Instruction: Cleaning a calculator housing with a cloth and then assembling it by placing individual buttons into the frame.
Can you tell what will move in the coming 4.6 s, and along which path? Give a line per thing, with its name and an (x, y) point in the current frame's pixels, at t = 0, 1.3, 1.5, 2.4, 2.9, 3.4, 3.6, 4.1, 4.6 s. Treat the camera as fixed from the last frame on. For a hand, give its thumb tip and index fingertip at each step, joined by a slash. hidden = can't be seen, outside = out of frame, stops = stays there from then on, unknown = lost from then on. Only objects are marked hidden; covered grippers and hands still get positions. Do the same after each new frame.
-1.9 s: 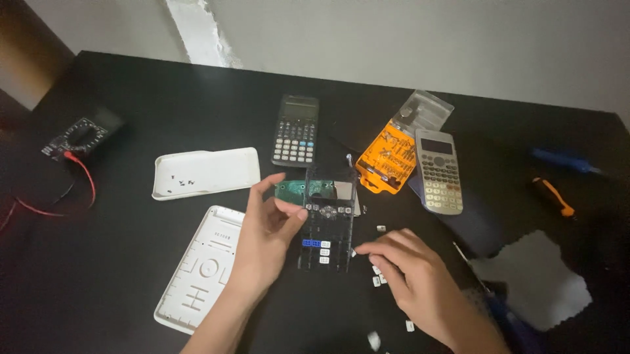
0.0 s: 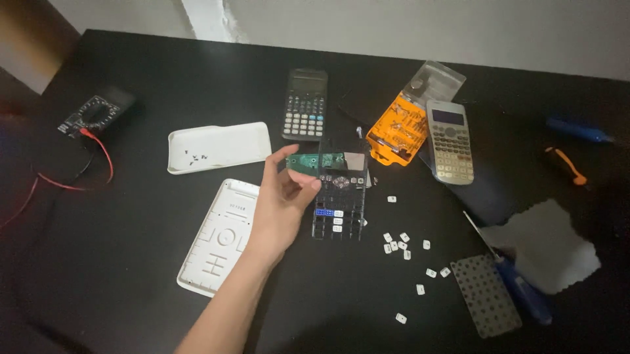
small white calculator button: (392, 199) (392, 199) (392, 199) (390, 199) (353, 213) (361, 214) (363, 214) (370, 215) (363, 213)
right hand: (411, 345)/(413, 336) (330, 217)/(321, 218) (332, 219)/(323, 219) (393, 202)/(393, 195) (355, 219)/(356, 217) (352, 215)/(353, 210) (371, 209)/(369, 201) (371, 219)/(371, 216) (366, 219)/(368, 216)

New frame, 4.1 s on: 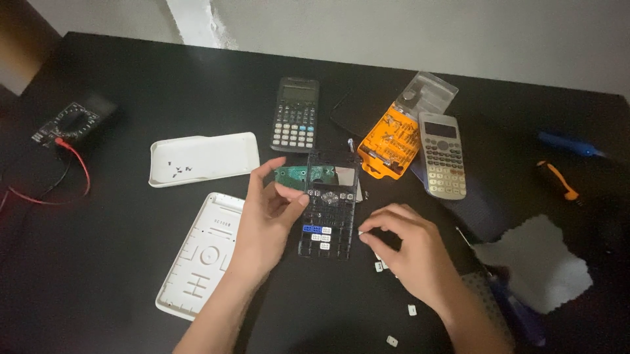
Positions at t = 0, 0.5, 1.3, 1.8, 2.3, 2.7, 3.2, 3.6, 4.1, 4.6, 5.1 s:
small white calculator button: (361, 233) (354, 232) (337, 234) stops
small white calculator button: (379, 255) (379, 255) (379, 255) (379, 255) (379, 255) (381, 257) (372, 255) (351, 232) (346, 234) stops
right hand: (363, 237)/(362, 234) (357, 239)/(360, 236) (340, 240)/(346, 236) (341, 236)/(346, 232) (387, 259)/(375, 249) (385, 265)/(377, 257) (374, 263)/(377, 258) (355, 244)/(352, 234) (346, 240)/(346, 232) (351, 239)/(352, 231) (351, 235)/(361, 232)

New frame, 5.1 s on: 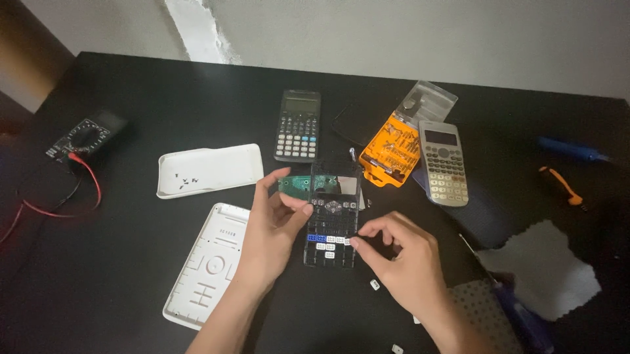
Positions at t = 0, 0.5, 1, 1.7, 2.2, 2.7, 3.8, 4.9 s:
small white calculator button: (348, 241) hidden hidden (348, 241) (346, 244) (364, 233) (348, 242) (349, 242)
right hand: (353, 242)/(363, 239) (348, 243)/(364, 240) (350, 242)/(363, 238) (348, 246)/(353, 241) (346, 248)/(354, 246) (366, 240)/(359, 229) (354, 248)/(353, 234) (357, 244)/(361, 236)

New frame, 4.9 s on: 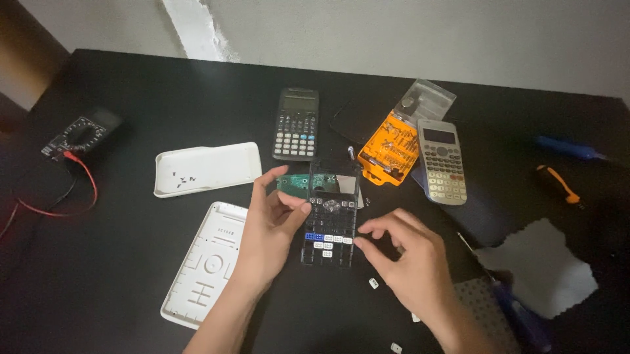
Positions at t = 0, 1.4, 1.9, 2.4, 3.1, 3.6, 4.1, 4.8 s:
small white calculator button: (348, 241) (364, 234) (361, 237) (349, 239) (347, 241) (351, 240) (354, 236) (354, 235)
right hand: (356, 243)/(360, 235) (367, 237)/(365, 226) (364, 242)/(362, 236) (351, 244)/(351, 234) (349, 245)/(355, 241) (354, 244)/(358, 246) (358, 239)/(361, 238) (360, 238)/(362, 238)

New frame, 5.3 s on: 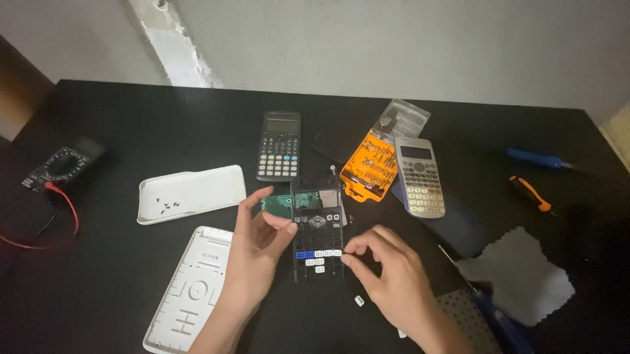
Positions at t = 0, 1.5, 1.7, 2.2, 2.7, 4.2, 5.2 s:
small white calculator button: (338, 253) (327, 261) stops
small white calculator button: (359, 301) (359, 301) (359, 301) (352, 295) (333, 275) (325, 277) hidden
small white calculator button: (373, 297) (373, 297) (373, 297) hidden hidden (375, 296) (314, 279)
right hand: (345, 258)/(349, 256) (339, 260)/(343, 256) (350, 259)/(358, 256) (350, 307)/(355, 299) (334, 279)/(326, 272) (381, 303)/(377, 295) (317, 287)/(318, 278)

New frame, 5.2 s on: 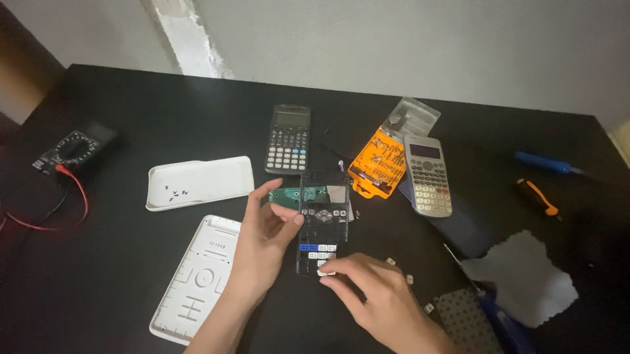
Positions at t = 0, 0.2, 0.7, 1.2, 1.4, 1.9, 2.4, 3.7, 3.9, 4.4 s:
small white calculator button: (409, 279) (409, 279) (409, 279) (409, 279) (409, 279) (409, 279) (409, 279) (333, 266) stops
left hand: (300, 216)/(284, 185) (301, 216)/(284, 184) (301, 216)/(285, 184) (301, 216)/(284, 184) (300, 217)/(284, 184) (301, 216)/(284, 184) (300, 217)/(284, 184) (303, 216)/(306, 203) stops
right hand: (324, 279)/(325, 270) (320, 276)/(323, 268) (319, 272)/(323, 271) (321, 270)/(325, 270) (322, 270)/(321, 269) (325, 268)/(337, 267) (410, 286)/(406, 277) (336, 271)/(326, 263) (337, 271)/(320, 261) (335, 262)/(344, 263)

